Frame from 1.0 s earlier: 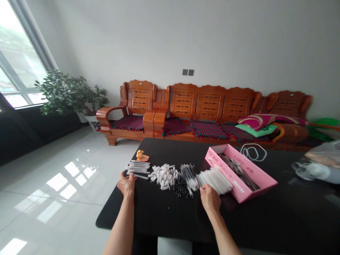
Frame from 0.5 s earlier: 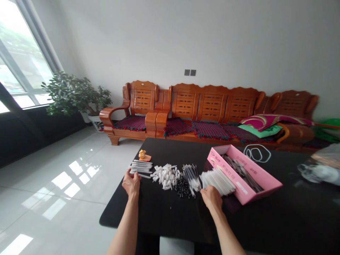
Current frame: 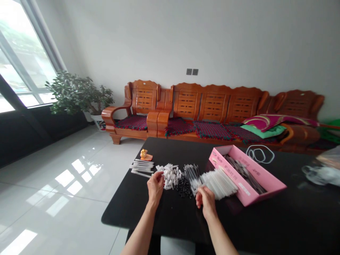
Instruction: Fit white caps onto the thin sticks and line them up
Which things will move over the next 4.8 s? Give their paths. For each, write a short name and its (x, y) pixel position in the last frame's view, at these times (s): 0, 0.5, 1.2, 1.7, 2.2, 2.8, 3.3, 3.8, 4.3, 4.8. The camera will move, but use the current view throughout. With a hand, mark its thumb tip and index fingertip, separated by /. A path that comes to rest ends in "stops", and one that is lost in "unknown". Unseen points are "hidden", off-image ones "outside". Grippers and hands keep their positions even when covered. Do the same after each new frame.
left hand: (163, 176)/(164, 173) (177, 187)/(180, 185) (165, 176)/(166, 173) (167, 181)/(170, 178) (177, 188)/(180, 188) (175, 181)/(176, 181) (175, 178)/(175, 179) (181, 185)/(182, 185) (193, 191)/(196, 195) (195, 189)/(196, 194)

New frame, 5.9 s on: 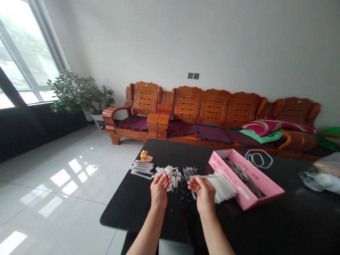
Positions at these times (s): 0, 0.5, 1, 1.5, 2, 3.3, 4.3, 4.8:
thin ink refill: (175, 176) (184, 178) (203, 181) (203, 182) (200, 182) (197, 178) hidden hidden
small black pen tip: hidden hidden hidden (179, 188) (180, 182) (186, 184) stops
left hand: (167, 174)/(164, 173) (179, 179)/(181, 178) (173, 185)/(175, 183) (179, 192)/(182, 192) (180, 180)/(181, 180) (185, 182)/(184, 184) (187, 185)/(185, 185) (185, 183)/(184, 182)
right hand: (197, 176)/(196, 178) (192, 177)/(192, 178) (199, 181)/(199, 182) (201, 183)/(201, 184) (195, 181)/(195, 183) (192, 180)/(192, 183) (192, 180)/(191, 185) (191, 181)/(191, 186)

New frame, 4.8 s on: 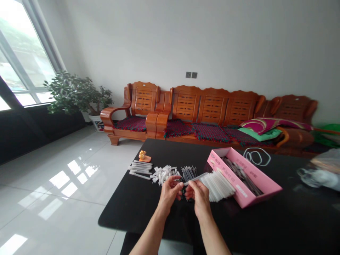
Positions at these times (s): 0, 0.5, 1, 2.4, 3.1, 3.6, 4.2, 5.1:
translucent white pen barrel: (195, 179) (195, 180) (195, 179) (195, 180) (195, 182) (192, 182) (182, 190) (182, 188)
white pen cap: hidden hidden hidden hidden hidden (162, 178) (164, 172) (166, 174)
left hand: (183, 182)/(182, 181) (182, 180)/(183, 184) (182, 181)/(183, 190) (185, 190)/(186, 194) (161, 179)/(160, 181) (163, 179)/(161, 181) (166, 171)/(167, 169) (170, 171)/(169, 174)
right hand: (189, 180)/(189, 185) (189, 180)/(189, 185) (189, 180)/(189, 185) (189, 181)/(190, 188) (193, 185)/(194, 189) (190, 187)/(191, 191) (182, 190)/(182, 195) (182, 189)/(182, 196)

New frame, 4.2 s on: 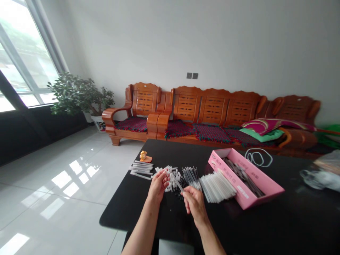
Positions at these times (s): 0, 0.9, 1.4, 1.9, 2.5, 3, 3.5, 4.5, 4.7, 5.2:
translucent white pen barrel: (183, 191) (182, 189) (181, 188) (176, 185) (140, 169) (140, 173) stops
white pen cap: (165, 172) (167, 174) (169, 176) (169, 177) (132, 168) (131, 171) hidden hidden hidden hidden
translucent white pen barrel: hidden hidden hidden hidden hidden hidden (206, 187) (201, 189) (198, 189) (203, 193)
left hand: (167, 171)/(167, 169) (170, 171)/(169, 175) (172, 173)/(170, 178) (172, 173)/(171, 177) (131, 166)/(131, 167) (131, 171)/(130, 169) (142, 174)/(142, 169) (182, 177)/(184, 176) (187, 182)/(189, 182) (195, 197)/(196, 199)
right hand: (183, 191)/(183, 196) (182, 190)/(183, 197) (181, 187)/(182, 196) (180, 186)/(179, 193) (190, 192)/(188, 196) (210, 194)/(207, 195) (209, 193)/(209, 193) (199, 190)/(198, 197) (197, 191)/(197, 197) (203, 191)/(203, 197)

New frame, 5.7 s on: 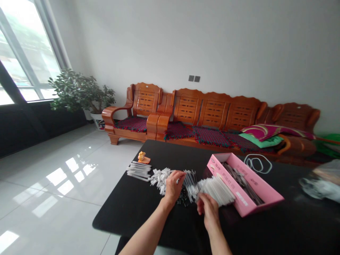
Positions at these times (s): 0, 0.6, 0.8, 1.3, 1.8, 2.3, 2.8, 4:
translucent white pen barrel: (200, 194) (199, 184) (200, 183) (198, 183) (201, 184) (204, 190) (203, 189) (197, 189)
thin ink refill: (183, 176) (172, 181) (174, 182) (182, 184) (198, 185) (203, 190) (202, 190) (195, 189)
left hand: (184, 176)/(187, 175) (163, 179)/(161, 177) (164, 178)/(162, 177) (172, 180)/(170, 178) (181, 188)/(180, 175) (163, 188)/(165, 189) (164, 194)/(166, 193) (180, 190)/(181, 188)
right hand: (200, 192)/(200, 197) (196, 184)/(197, 184) (196, 184)/(197, 184) (194, 183)/(195, 183) (195, 184)/(194, 186) (200, 189)/(200, 190) (199, 189)/(199, 190) (192, 188)/(192, 189)

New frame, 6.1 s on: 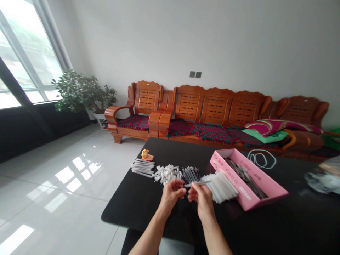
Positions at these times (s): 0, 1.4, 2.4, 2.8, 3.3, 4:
translucent white pen barrel: (197, 183) (198, 184) (201, 186) (200, 188) (186, 189) (181, 190)
small black pen tip: (184, 186) (186, 189) (191, 193) (190, 196) (185, 206) hidden
white pen cap: hidden hidden hidden (163, 180) (162, 177) (168, 176)
left hand: (188, 188)/(184, 183) (187, 187)/(183, 193) (182, 190)/(182, 188) (167, 185)/(166, 184) (167, 177)/(166, 177) (172, 175)/(170, 176)
right hand: (193, 182)/(193, 187) (193, 182)/(193, 188) (197, 184)/(198, 189) (195, 187)/(197, 190) (184, 191)/(184, 195) (183, 192)/(180, 198)

